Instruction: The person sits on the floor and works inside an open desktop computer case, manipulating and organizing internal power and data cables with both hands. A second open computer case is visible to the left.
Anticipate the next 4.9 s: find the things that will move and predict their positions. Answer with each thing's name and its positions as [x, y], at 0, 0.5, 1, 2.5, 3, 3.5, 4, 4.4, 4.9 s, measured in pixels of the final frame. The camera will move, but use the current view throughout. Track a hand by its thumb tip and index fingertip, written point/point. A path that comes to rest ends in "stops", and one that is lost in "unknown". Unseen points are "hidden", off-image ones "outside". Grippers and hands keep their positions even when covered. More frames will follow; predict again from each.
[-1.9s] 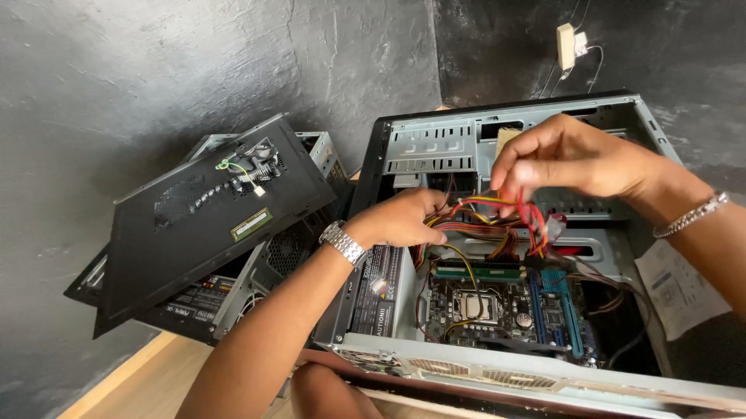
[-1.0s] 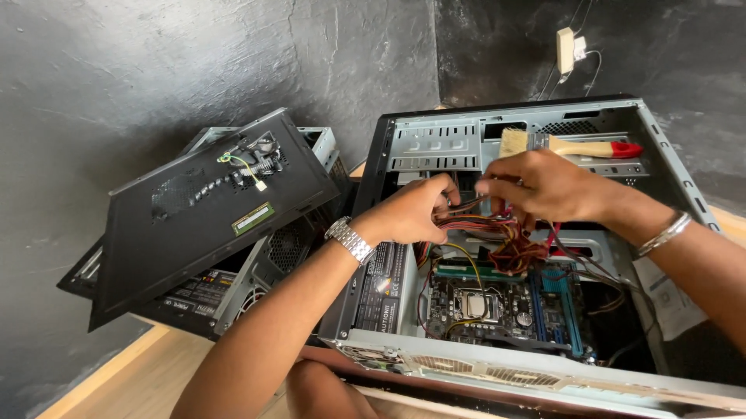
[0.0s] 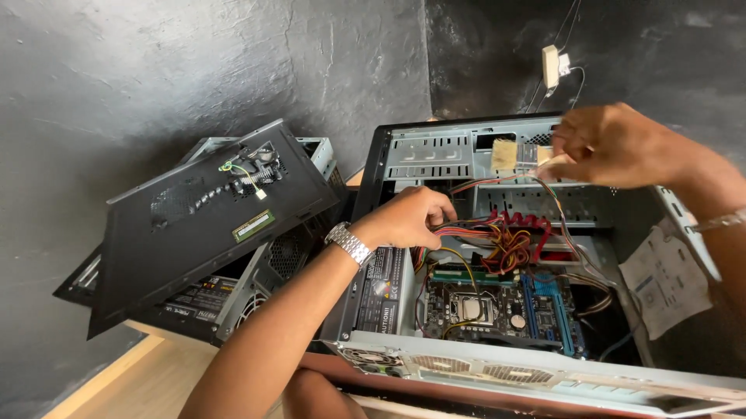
bundle of red, yellow and black power cables: [480, 233] [477, 228] [488, 231] [482, 224] [478, 222] [475, 221] [468, 209] [459, 206] [451, 205]
long thin multicolored case wires: [536, 178] [519, 209] [545, 177] [537, 256] [547, 267] [556, 279] [530, 248] [512, 226] [491, 202]
left hand: [435, 244]/[451, 226] [446, 237]/[447, 237] [451, 239]/[436, 237] [453, 232]/[450, 238] [455, 230]/[448, 237] [456, 231]/[460, 229] [478, 237]/[473, 227] [453, 230]/[452, 210] [441, 221]/[456, 215]
right hand: [543, 174]/[592, 166] [499, 225]/[509, 211] [554, 212]/[556, 208] [515, 229]/[503, 214] [506, 223]/[492, 228] [495, 230]/[515, 243] [470, 213]/[476, 222] [476, 217]/[475, 229] [524, 201]/[498, 188]

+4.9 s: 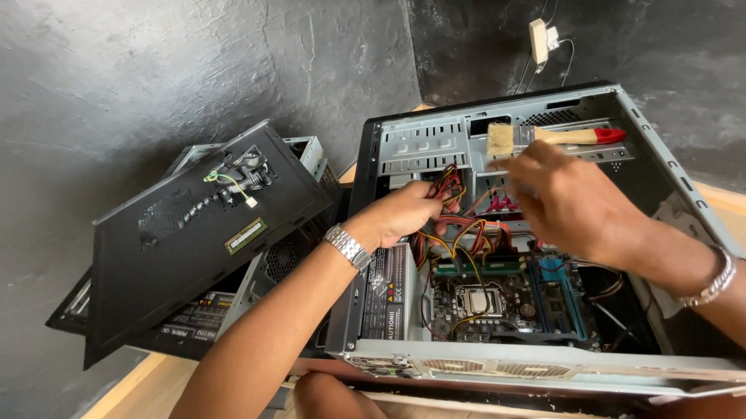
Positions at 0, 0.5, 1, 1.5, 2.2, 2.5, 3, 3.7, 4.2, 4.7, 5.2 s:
bundle of red, yellow and black power cables: [448, 198] [444, 197] [455, 207] [459, 205] [454, 204] [455, 206] [461, 223] [464, 212] [464, 224] [481, 215] [476, 211]
long thin multicolored case wires: [490, 192] [539, 227] [589, 262] [589, 262] [589, 262] [589, 262] [589, 262] [589, 262] [589, 262] [589, 262] [544, 180]
left hand: [439, 215]/[454, 207] [446, 204]/[452, 206] [467, 212]/[475, 206] [465, 194]/[469, 209] [458, 206]/[456, 200] [455, 210]/[452, 195] [473, 200]/[454, 230] [472, 243]/[453, 239] [477, 260]/[451, 245] [474, 230]/[460, 233] [467, 229]/[454, 228]
right hand: [524, 189]/[496, 178] [466, 266]/[476, 269] [488, 188]/[471, 204] [490, 184]/[472, 190] [453, 231]/[482, 251] [468, 238]/[474, 233] [508, 229]/[484, 240] [489, 228]/[488, 199] [489, 218]/[492, 217] [491, 257]/[490, 202] [616, 143]/[618, 144]

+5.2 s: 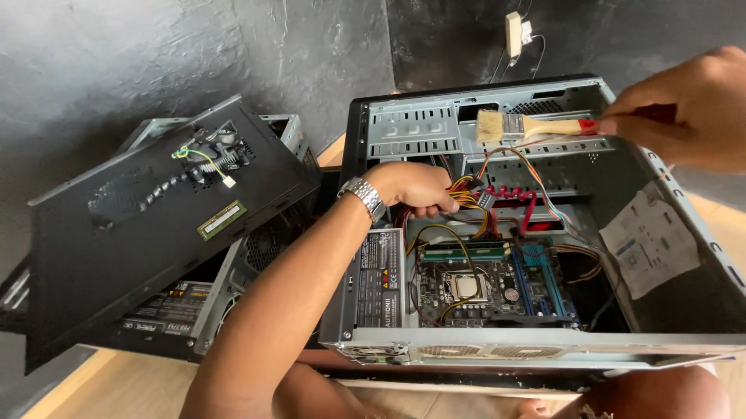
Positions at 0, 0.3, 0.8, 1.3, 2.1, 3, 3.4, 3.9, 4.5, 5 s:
bundle of red, yellow and black power cables: [464, 193] [465, 198] [476, 203] [476, 204] [473, 207] [467, 203] [469, 196] [468, 199] [467, 201] [459, 200]
long thin multicolored case wires: [530, 163] [525, 175] [531, 228] [531, 228] [579, 171] [531, 228] [512, 221] [556, 232] [566, 250] [566, 250]
left hand: [455, 211]/[442, 211] [457, 216]/[434, 208] [469, 223]/[460, 220] [471, 228]/[450, 215] [463, 222]/[440, 213] [461, 220]/[436, 214] [464, 215]/[449, 208] [460, 217]/[438, 211] [460, 215]/[434, 216] [469, 229]/[436, 224]
right hand: [603, 127]/[603, 128] [609, 164]/[603, 168] [530, 173]/[568, 197] [494, 147]/[488, 144] [508, 147]/[503, 146] [555, 209]/[531, 211] [519, 227]/[516, 230] [594, 247]/[602, 249] [472, 229]/[478, 174] [466, 214]/[477, 203]

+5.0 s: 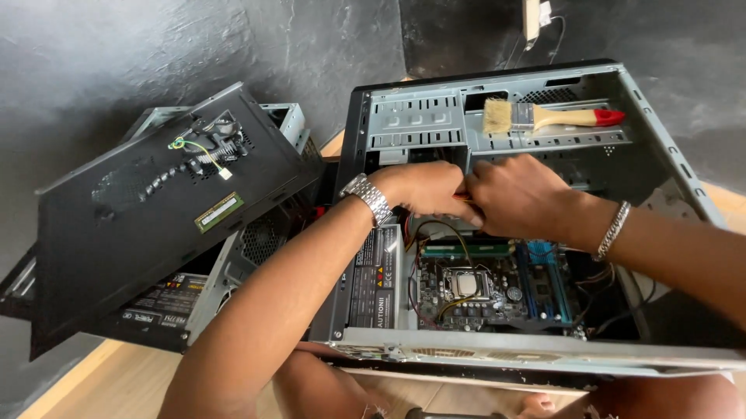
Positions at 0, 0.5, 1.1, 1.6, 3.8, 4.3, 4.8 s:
bundle of red, yellow and black power cables: [465, 194] [472, 194] [482, 194] [484, 189] [485, 189] [486, 205] [477, 206]
long thin multicolored case wires: [523, 232] [523, 232] [523, 232] [523, 232] [523, 232] [523, 232] [561, 211]
left hand: [475, 226]/[441, 219] [482, 214]/[445, 222] [487, 212]/[446, 219] [488, 203]/[454, 210] [492, 207]/[463, 209] [494, 229]/[446, 204] [476, 226]/[448, 222]
right hand: [472, 210]/[484, 198] [475, 219]/[492, 207] [603, 388]/[562, 304] outside unknown

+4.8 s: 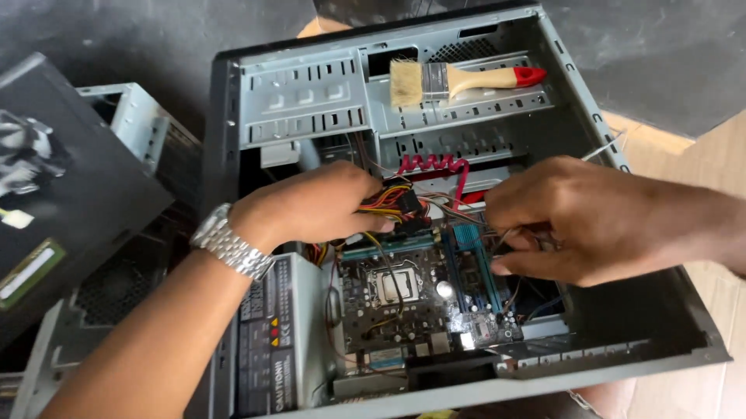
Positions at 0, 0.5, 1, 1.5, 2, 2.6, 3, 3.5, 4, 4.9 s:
bundle of red, yellow and black power cables: [390, 204] [389, 197] [392, 194] [393, 193] [392, 193] [392, 193] [390, 193] [390, 192] [391, 237] [384, 207]
long thin multicolored case wires: [484, 221] [472, 226] [476, 229] [503, 231] [512, 233] [484, 143] [483, 211] [483, 211] [483, 211] [492, 181]
thin white tie wire: [603, 149] [605, 161] [598, 160] [628, 174] [628, 185] [683, 93] [501, 58] [349, 28] [541, 63] [541, 63]
left hand: [391, 230]/[359, 228] [389, 225]/[352, 221] [388, 221]/[355, 219] [392, 220]/[353, 217] [393, 220]/[355, 218] [390, 217]/[353, 219] [391, 218]/[354, 220] [387, 223]/[353, 219] [380, 269]/[366, 249] [380, 239]/[348, 223]
right hand: [500, 277]/[552, 258] [538, 277]/[533, 293] [520, 281]/[523, 297] [546, 308]/[549, 324] [550, 316]/[553, 331] [560, 73]/[535, 98] outside/[357, 31] [343, 47]/[339, 41] [405, 184]/[419, 180] [396, 179]/[403, 194]

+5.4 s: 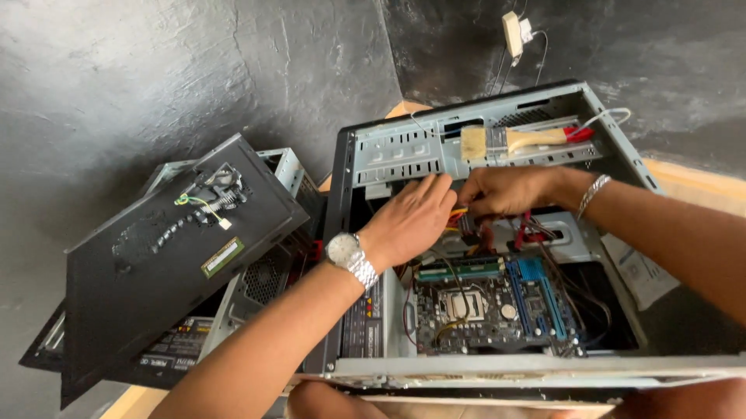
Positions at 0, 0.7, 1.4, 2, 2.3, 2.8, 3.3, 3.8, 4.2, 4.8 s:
bundle of red, yellow and black power cables: [458, 218] [460, 213] [451, 210] [452, 205] [445, 208] [438, 210] [431, 212] [433, 220] [420, 226] [444, 213]
long thin multicolored case wires: [530, 227] [532, 217] [513, 198] [478, 215] [471, 222] [459, 236] [446, 250] [430, 237] [428, 233] [451, 224]
left hand: [446, 207]/[439, 209] [437, 222]/[453, 198] [447, 224]/[449, 219] [451, 220]/[435, 223] [440, 217]/[431, 220] [474, 214]/[461, 224] [447, 244]/[430, 231] [430, 220]/[426, 229] [440, 222]/[458, 224] [461, 242]/[438, 224]
right hand: [466, 215]/[467, 227] [482, 207]/[480, 215] [504, 220]/[507, 219] [491, 229]/[494, 245] [502, 255]/[427, 224] [438, 240]/[427, 235] [451, 267]/[444, 252] [445, 243]/[425, 248] [443, 235]/[442, 239] [463, 219]/[459, 221]

